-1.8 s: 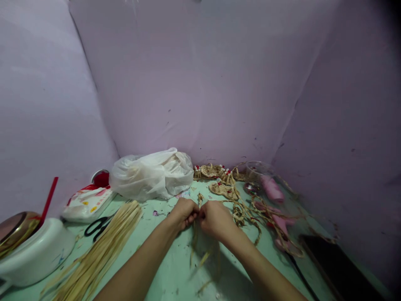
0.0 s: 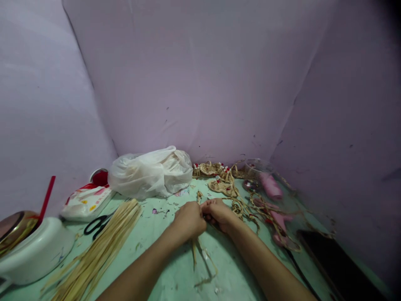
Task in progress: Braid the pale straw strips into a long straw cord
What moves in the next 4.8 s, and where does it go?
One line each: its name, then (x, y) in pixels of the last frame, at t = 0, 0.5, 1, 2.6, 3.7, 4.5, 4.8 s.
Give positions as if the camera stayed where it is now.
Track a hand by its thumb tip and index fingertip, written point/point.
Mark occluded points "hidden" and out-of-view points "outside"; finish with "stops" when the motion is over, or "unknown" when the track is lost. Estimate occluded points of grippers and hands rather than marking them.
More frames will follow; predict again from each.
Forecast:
left hand: (201, 222)/(201, 225) (201, 214)/(202, 213) (199, 213)/(197, 213) (196, 214)/(195, 216) (194, 217)/(194, 219) (197, 208)/(196, 214) (201, 214)/(203, 217)
right hand: (203, 213)/(203, 213) (200, 212)/(201, 212) (205, 213)/(202, 215) (201, 224)/(199, 228) (201, 215)/(201, 217) stops

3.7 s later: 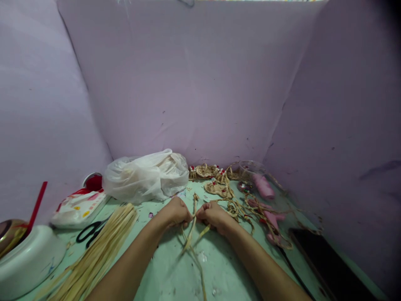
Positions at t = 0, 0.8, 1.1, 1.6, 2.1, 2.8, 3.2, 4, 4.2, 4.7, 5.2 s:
pale straw strip: hidden hidden hidden hidden hidden hidden hidden hidden (142, 246) (170, 243) (171, 252)
left hand: (191, 220)/(191, 222) (194, 211)/(193, 217) (198, 216)/(200, 219) (196, 219)/(195, 220) (195, 217)/(190, 217) (192, 221)/(189, 223) (159, 204)/(157, 207) unknown

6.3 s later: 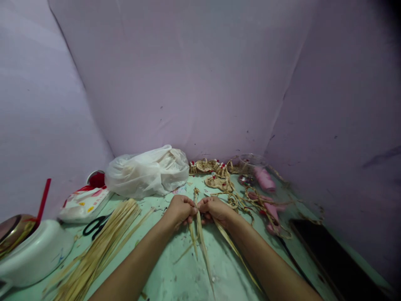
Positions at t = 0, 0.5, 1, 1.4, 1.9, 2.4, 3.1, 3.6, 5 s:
pale straw strip: (204, 251) (214, 247) (216, 246) hidden hidden hidden hidden hidden hidden
left hand: (196, 211)/(196, 208) (196, 213)/(196, 214) (198, 211)/(195, 214) (198, 213)/(192, 211) (196, 211)/(192, 212) (194, 210)/(192, 210) (193, 218)/(191, 220) (205, 250)/(203, 247) (195, 215)/(193, 216)
right hand: (198, 211)/(199, 209) (197, 211)/(200, 212) (197, 212)/(201, 212) (200, 214)/(202, 213) (199, 220)/(199, 223) (200, 205)/(200, 207) (198, 215)/(198, 217) (199, 215)/(198, 215) (200, 221)/(199, 225)

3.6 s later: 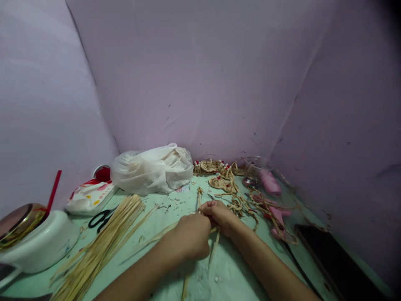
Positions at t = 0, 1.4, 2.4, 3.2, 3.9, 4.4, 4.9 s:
pale straw strip: hidden hidden hidden hidden hidden (165, 245) (220, 212)
left hand: (209, 250)/(208, 246) (199, 214)/(197, 215) (198, 220)/(195, 223) (202, 215)/(206, 218) (206, 221)/(207, 224) unknown
right hand: (202, 214)/(202, 215) (204, 220)/(202, 225) (203, 215)/(205, 216) (204, 214)/(204, 216) (211, 197)/(210, 201) (177, 213)/(182, 209) (202, 197)/(211, 202)

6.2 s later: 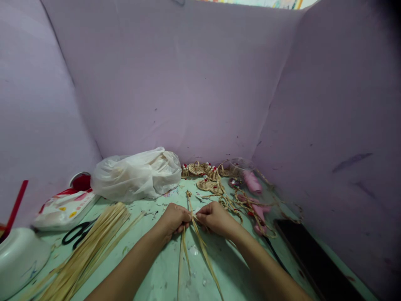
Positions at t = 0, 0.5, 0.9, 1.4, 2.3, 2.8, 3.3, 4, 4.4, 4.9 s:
pale straw strip: (227, 240) (218, 237) (221, 247) (229, 260) hidden hidden hidden hidden hidden hidden
left hand: (193, 217)/(191, 222) (192, 218)/(193, 222) (192, 218)/(193, 222) (188, 222)/(190, 227) (194, 217)/(194, 224) (187, 225)/(186, 229) unknown
right hand: (198, 218)/(199, 227) (197, 217)/(197, 219) (195, 219)/(196, 222) (196, 221)/(196, 222) (193, 218)/(194, 222) (193, 223)/(193, 222) (195, 223)/(193, 223) (193, 225)/(193, 225) (198, 224)/(197, 226) (190, 230)/(193, 233)

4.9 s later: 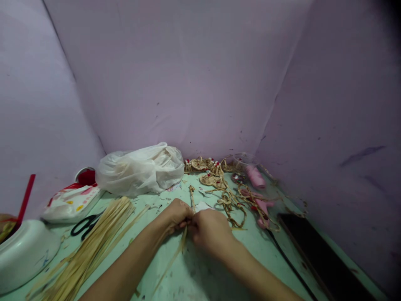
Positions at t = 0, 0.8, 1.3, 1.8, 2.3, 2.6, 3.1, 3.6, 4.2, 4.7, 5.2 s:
left hand: (193, 218)/(192, 219) (195, 216)/(194, 218) (188, 223)/(188, 226) (202, 237)/(201, 237) (194, 220)/(199, 223) (194, 221)/(192, 223) (193, 221)/(190, 223) (193, 220)/(190, 223) (188, 225)/(189, 226) (197, 236)/(198, 231) (191, 215)/(194, 210)
right hand: (194, 222)/(197, 225) (192, 216)/(192, 218) (195, 219)/(198, 219) (200, 221)/(198, 220) (197, 220)/(197, 221) (199, 220)/(198, 221) (194, 227)/(195, 232) (196, 219)/(198, 222) stops

